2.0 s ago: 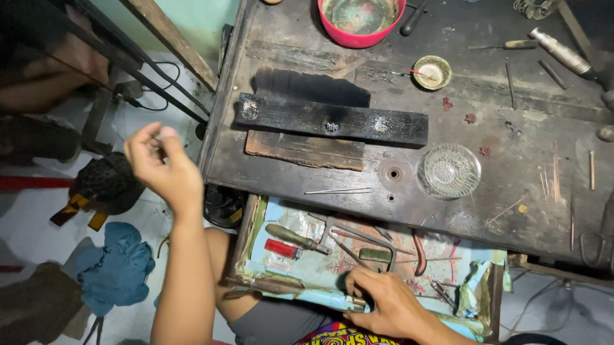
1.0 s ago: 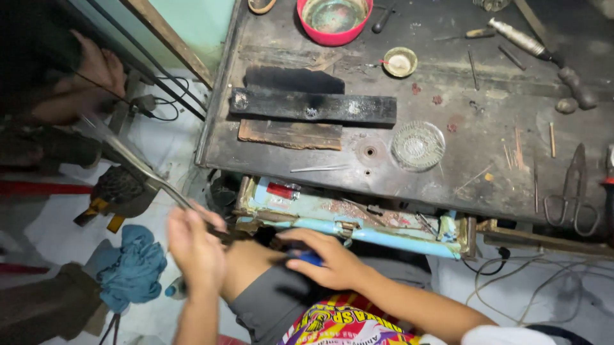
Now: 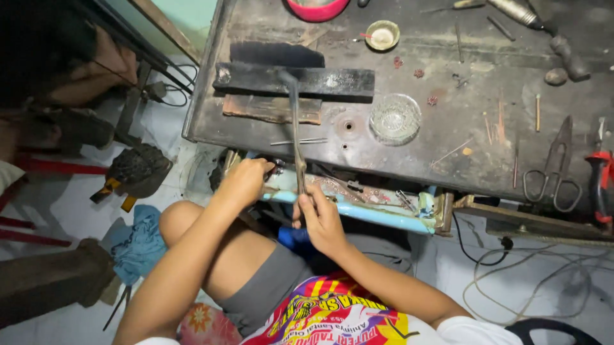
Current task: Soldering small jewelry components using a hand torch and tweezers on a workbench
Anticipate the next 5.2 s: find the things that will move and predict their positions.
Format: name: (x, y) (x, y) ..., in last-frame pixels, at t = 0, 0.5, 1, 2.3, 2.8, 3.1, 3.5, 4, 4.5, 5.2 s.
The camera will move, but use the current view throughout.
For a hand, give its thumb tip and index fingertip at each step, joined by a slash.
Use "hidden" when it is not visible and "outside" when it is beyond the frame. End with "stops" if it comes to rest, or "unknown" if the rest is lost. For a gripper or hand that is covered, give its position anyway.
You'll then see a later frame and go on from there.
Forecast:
bent metal hand torch: (299, 158) (321, 178) (301, 178) (251, 157) (260, 156) (263, 154) stops
red lighter: (271, 168) (265, 157) (295, 137) (263, 168) stops
steel tweezers: (303, 141) (303, 141) (303, 141) (303, 141) (320, 155) (341, 140) (341, 79) (318, 103) (316, 108) (317, 109)
left hand: (259, 176)/(272, 173) (271, 159)/(267, 161) (271, 113)/(292, 130) (253, 188)/(246, 174) (260, 182)/(257, 174) stops
right hand: (304, 197)/(294, 195) (316, 222)/(326, 190) (294, 223)/(305, 188) (265, 170)/(269, 137) (289, 165)/(292, 165) (320, 159)/(342, 139) (327, 93)/(331, 93) (316, 108)/(319, 113) (312, 108)/(314, 110) (313, 108)/(315, 109)

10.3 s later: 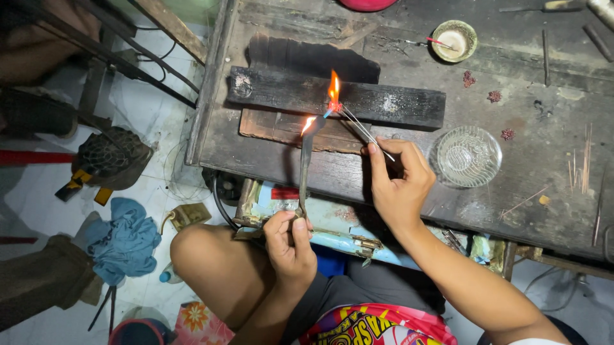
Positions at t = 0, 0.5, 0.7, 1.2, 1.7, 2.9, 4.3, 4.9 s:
bent metal hand torch: (303, 187) (304, 186) (299, 185) (299, 185) (303, 184) (304, 180) (303, 181) (119, 161)
steel tweezers: (366, 133) (367, 134) (367, 135) (367, 133) (367, 134) (366, 132) (372, 134) (367, 159)
left hand: (298, 224)/(293, 215) (299, 223)/(293, 213) (295, 224)/(292, 215) (296, 228)/(289, 216) (298, 222)/(293, 212) (297, 218)/(293, 208) (297, 215)/(294, 205) (130, 175)/(115, 161)
right hand: (375, 145)/(378, 146) (375, 145)/(378, 148) (375, 146)/(378, 147) (375, 143)/(378, 146) (375, 144)/(379, 146) (374, 142)/(377, 145) (378, 144)/(381, 148) (371, 169)/(375, 173)

